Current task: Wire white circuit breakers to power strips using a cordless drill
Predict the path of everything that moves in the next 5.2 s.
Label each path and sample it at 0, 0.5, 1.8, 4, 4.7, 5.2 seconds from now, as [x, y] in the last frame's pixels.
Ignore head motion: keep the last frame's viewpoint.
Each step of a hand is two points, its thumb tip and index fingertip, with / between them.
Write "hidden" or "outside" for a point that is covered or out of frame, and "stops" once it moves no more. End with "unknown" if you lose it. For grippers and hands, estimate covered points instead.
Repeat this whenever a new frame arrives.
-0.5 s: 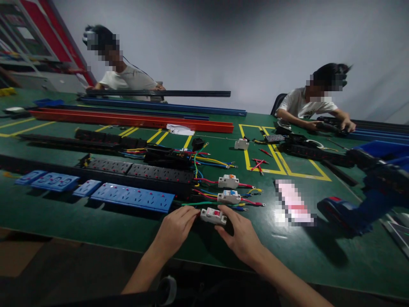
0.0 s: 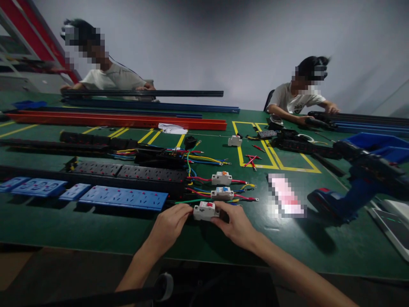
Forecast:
blue cordless drill: [358, 182] [358, 182] [361, 184] [302, 206] [269, 187] [263, 174]
left hand: [188, 213]/[193, 210] [190, 211]/[195, 204] [196, 218]/[195, 196] [192, 215]/[196, 193] [192, 214]/[199, 202] [192, 214]/[200, 202]
right hand: [215, 219]/[210, 209] [216, 214]/[212, 201] [349, 182]/[361, 181] [270, 227]/[260, 209] [234, 208]/[251, 206] [234, 193]/[239, 191]

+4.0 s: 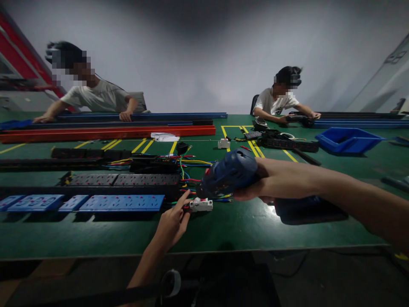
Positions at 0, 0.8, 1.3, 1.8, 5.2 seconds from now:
blue cordless drill: [259, 182] [235, 171] [233, 163] [233, 162] hidden
left hand: [187, 211]/[189, 192] [187, 211]/[192, 199] stops
right hand: [236, 198]/[234, 190] [212, 189]/[225, 187] [213, 179]/[218, 179] [210, 178]/[220, 174] unknown

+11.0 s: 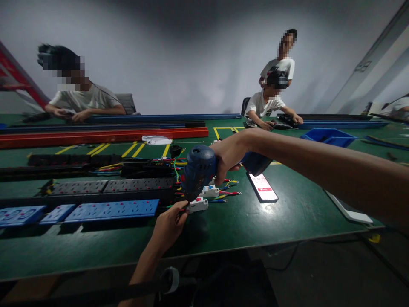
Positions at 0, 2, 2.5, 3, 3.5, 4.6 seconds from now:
blue cordless drill: [216, 165] [316, 175] stops
right hand: [219, 187]/[221, 179] [311, 160]/[305, 167] unknown

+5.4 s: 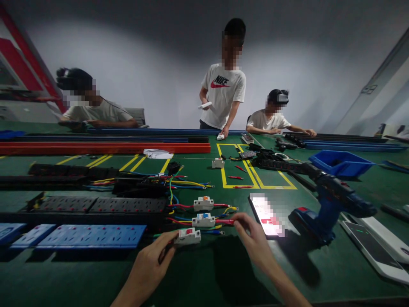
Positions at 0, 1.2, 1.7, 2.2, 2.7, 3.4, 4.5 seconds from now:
short red wire: [224, 223] [212, 236] [209, 239] [210, 239] [213, 239] [213, 240] [209, 241]
left hand: [172, 247]/[179, 233] [171, 246]/[178, 234] [173, 245]/[178, 235] [175, 245]/[178, 235] [197, 245]/[203, 227] [202, 243]/[204, 236] [202, 243]/[206, 239]
right hand: [235, 221]/[231, 219] [224, 237]/[216, 233] [224, 242]/[216, 243] [223, 242]/[213, 235] [231, 238]/[228, 225] [227, 237]/[226, 229] [220, 244]/[212, 239]

